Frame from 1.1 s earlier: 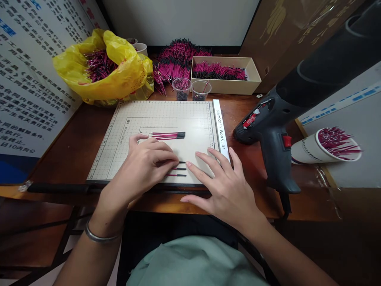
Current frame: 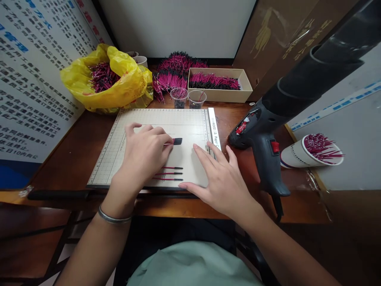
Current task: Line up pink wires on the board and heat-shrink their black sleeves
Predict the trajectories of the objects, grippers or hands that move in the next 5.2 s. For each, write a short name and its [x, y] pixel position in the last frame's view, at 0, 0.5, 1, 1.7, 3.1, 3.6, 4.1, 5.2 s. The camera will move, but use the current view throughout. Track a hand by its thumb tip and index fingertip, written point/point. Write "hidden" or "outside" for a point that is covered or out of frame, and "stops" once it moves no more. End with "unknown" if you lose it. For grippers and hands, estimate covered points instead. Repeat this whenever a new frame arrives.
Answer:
pink wire with black sleeve: [174, 144] [175, 156] [175, 159] [175, 159] [172, 159] stops
pink wire with black sleeve: hidden hidden hidden hidden [174, 142] [175, 152] stops
left hand: [171, 142]/[171, 147] [171, 153]/[171, 160] [172, 157]/[171, 163] [172, 157]/[171, 163] [170, 138]/[170, 144] [171, 149]/[172, 155] stops
right hand: [179, 183]/[193, 146] [178, 193]/[186, 159] [178, 195]/[185, 162] [178, 195]/[185, 162] [177, 193]/[188, 158] [179, 186]/[185, 154] stops

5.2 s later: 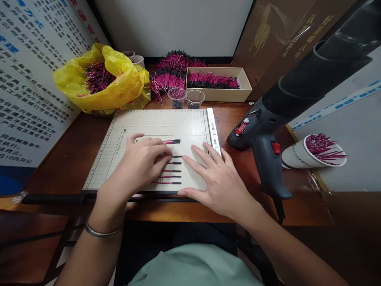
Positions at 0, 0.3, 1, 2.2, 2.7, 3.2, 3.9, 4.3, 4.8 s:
left hand: [169, 154]/[170, 159] [169, 154]/[171, 159] [171, 154]/[172, 159] [171, 142]/[171, 148] [169, 147]/[169, 152] stops
right hand: [177, 191]/[183, 158] [177, 192]/[182, 158] [176, 193]/[182, 158] [178, 179]/[182, 147] [176, 183]/[181, 150] unknown

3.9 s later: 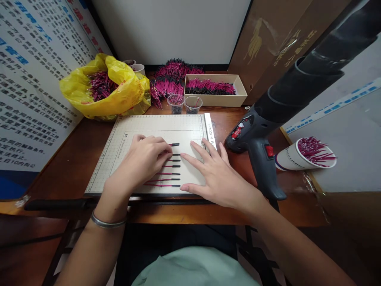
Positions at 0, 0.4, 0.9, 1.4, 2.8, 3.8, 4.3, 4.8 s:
pink wire with black sleeve: [173, 154] [173, 155] [173, 155] [173, 155] [164, 155] [172, 155] stops
left hand: [169, 152]/[170, 156] [170, 153]/[170, 157] [169, 153]/[170, 157] [169, 153]/[170, 157] [207, 122]/[187, 128] [173, 155]/[168, 158] stops

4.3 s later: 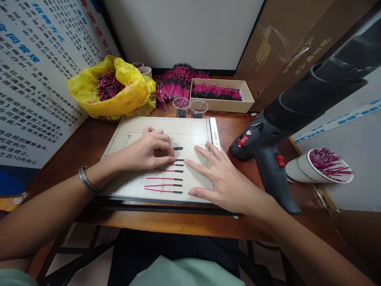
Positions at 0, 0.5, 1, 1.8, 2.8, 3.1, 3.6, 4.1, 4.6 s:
left hand: [177, 160]/[171, 163] [176, 160]/[171, 163] [176, 160]/[171, 163] [175, 150]/[171, 152] [177, 153]/[172, 155] [177, 154]/[172, 156] [176, 148]/[170, 151] stops

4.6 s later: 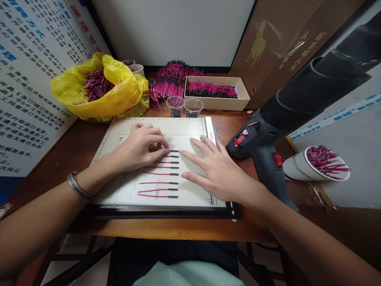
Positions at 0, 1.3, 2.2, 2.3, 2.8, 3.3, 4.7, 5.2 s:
pink wire with black sleeve: [171, 151] [172, 151] [172, 151] [172, 151] [171, 151] [163, 150] stops
left hand: [170, 150]/[165, 153] [171, 151]/[168, 154] [171, 151]/[168, 153] [172, 150]/[167, 153] [171, 151]/[167, 153] [171, 155]/[167, 157] [156, 168]/[156, 173] [149, 177]/[150, 183]

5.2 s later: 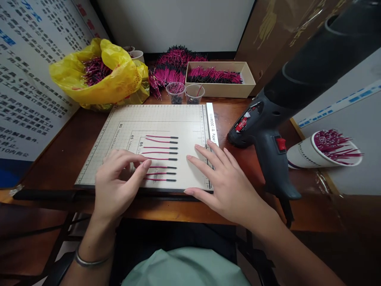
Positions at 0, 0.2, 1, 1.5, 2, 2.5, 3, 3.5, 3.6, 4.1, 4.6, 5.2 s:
pink wire with black sleeve: [160, 159] [160, 159] [160, 159] [160, 159] [160, 159] [170, 159] [169, 159] [170, 159] [170, 158] [170, 159] [171, 159] [159, 158]
black heat gun: [289, 92] [289, 92] [289, 92] [293, 81] [291, 85] [291, 85] [291, 85] [291, 85] [291, 85] [291, 85] [291, 85] [302, 81]
left hand: [147, 160]/[148, 166] [154, 164]/[155, 168] [159, 176]/[158, 181] [155, 172]/[155, 178] [159, 160]/[163, 162] [165, 153]/[167, 157] [166, 154]/[167, 159] [167, 154]/[168, 160] [167, 154]/[168, 160] [168, 154]/[168, 160] [168, 154]/[168, 160] [145, 155]/[148, 159]
right hand: [184, 189]/[187, 158] [185, 189]/[188, 158] [262, 163]/[342, 116] [261, 159]/[281, 127] [211, 177]/[217, 144] [170, 192]/[178, 161] [171, 192]/[179, 161] [171, 191]/[179, 161] [171, 191]/[179, 161] [170, 192]/[179, 161] [171, 190]/[180, 161] [260, 155]/[278, 131]

